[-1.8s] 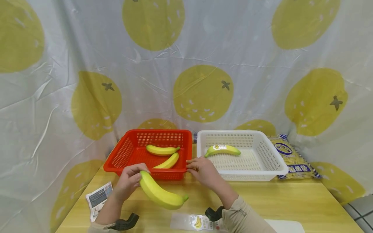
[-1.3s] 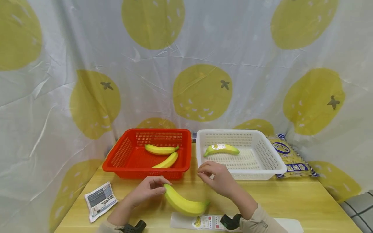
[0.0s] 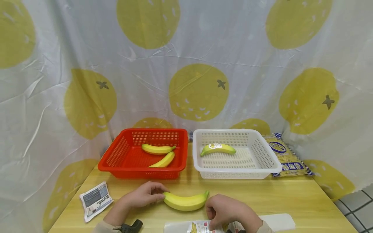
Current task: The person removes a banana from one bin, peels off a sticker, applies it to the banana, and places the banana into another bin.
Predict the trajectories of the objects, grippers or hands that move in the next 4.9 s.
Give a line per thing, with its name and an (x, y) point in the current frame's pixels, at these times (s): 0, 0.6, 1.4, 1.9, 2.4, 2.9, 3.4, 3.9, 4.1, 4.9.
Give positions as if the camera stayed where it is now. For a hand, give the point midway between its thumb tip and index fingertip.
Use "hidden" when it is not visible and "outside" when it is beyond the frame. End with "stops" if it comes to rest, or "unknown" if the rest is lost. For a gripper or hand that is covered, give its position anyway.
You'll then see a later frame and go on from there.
white sticker backing strip: (226, 227) (224, 226) (216, 215) (215, 211) (212, 200) (225, 201) (227, 202) stops
small banana label sticker: (198, 227) (194, 223) (193, 206) (191, 199) (196, 195) (195, 199) (194, 202) (194, 204) (194, 203) (191, 197)
left hand: (163, 196) (164, 195) (173, 199) (172, 191) (166, 181) (189, 200) (187, 201) (187, 202) (187, 202) (185, 200)
right hand: (207, 226) (202, 221) (199, 208) (198, 203) (201, 197) (193, 200) (191, 203) stops

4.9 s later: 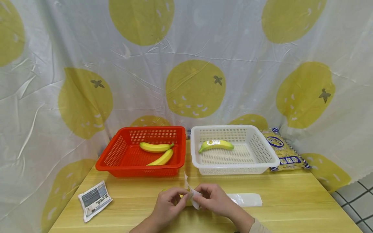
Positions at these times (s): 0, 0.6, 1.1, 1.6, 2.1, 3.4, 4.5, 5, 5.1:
white sticker backing strip: (227, 199) (228, 199) (230, 195) (239, 187) stops
left hand: (184, 197) (182, 195) (181, 194) (180, 193) (181, 196) (175, 196) (175, 194) (177, 199) (177, 198)
right hand: (189, 200) (190, 199) (197, 191) (207, 181) (207, 179) (185, 195) (182, 195) (184, 201) (184, 200)

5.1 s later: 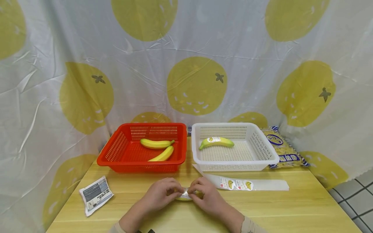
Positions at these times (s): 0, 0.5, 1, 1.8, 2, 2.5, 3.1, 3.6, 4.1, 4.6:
yellow banana with green tips: (184, 195) (184, 195) (185, 195) (185, 196) (187, 200) (204, 218) (221, 201) (219, 144) (214, 149) (215, 151)
small banana label sticker: (185, 192) (185, 192) (186, 192) (186, 194) (190, 199) (212, 217) (230, 201) (224, 142) (214, 148) (216, 149)
left hand: (178, 194) (178, 193) (181, 192) (178, 190) (178, 183) (197, 165) stops
right hand: (185, 196) (185, 194) (184, 192) (188, 195) (192, 201) (213, 218) (230, 203) (226, 145) (218, 146) (218, 152)

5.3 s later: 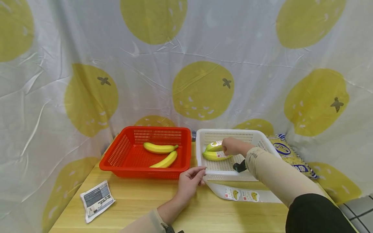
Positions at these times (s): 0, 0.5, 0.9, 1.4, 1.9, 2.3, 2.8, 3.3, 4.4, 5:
left hand: (202, 171) (202, 170) (201, 167) (150, 128) (131, 110) (138, 124) (147, 140) (148, 147) (144, 154) (143, 152)
right hand: (223, 154) (226, 153) (216, 153) (183, 167) (179, 170) stops

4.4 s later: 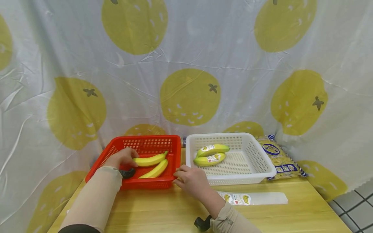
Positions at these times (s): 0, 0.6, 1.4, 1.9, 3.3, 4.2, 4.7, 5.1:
yellow banana with green stem: (149, 161) (148, 160) (146, 158) (150, 160) (193, 232) stops
white sticker backing strip: (238, 199) (238, 199) (238, 199) (238, 199) (231, 203) (213, 206) (213, 207) (214, 210)
small banana label sticker: (224, 197) (224, 197) (224, 197) (224, 197) (212, 202) (189, 206) stops
left hand: (134, 163) (132, 161) (132, 156) (129, 164) (170, 229) (181, 208) stops
right hand: (169, 178) (169, 178) (169, 179) (177, 185) (211, 200) (185, 204) (185, 204) (181, 206)

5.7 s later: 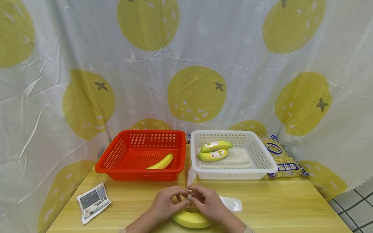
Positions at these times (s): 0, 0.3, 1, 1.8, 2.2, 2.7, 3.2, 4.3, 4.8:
yellow banana with green stem: (194, 220) (194, 220) (194, 220) (194, 220) (194, 220) (194, 220) (194, 220) (193, 217) (193, 211)
white sticker backing strip: (216, 201) (216, 200) (213, 194) stops
small banana label sticker: (190, 197) (190, 196) (189, 196) (190, 191) (191, 192) (193, 196) (194, 211) (193, 211) (192, 206)
left hand: (186, 200) (185, 200) (183, 198) (178, 192) (179, 193) (181, 200) (183, 206) (185, 212) (185, 214)
right hand: (183, 195) (184, 195) (187, 196) (197, 192) (197, 189) (191, 194) (194, 209) stops

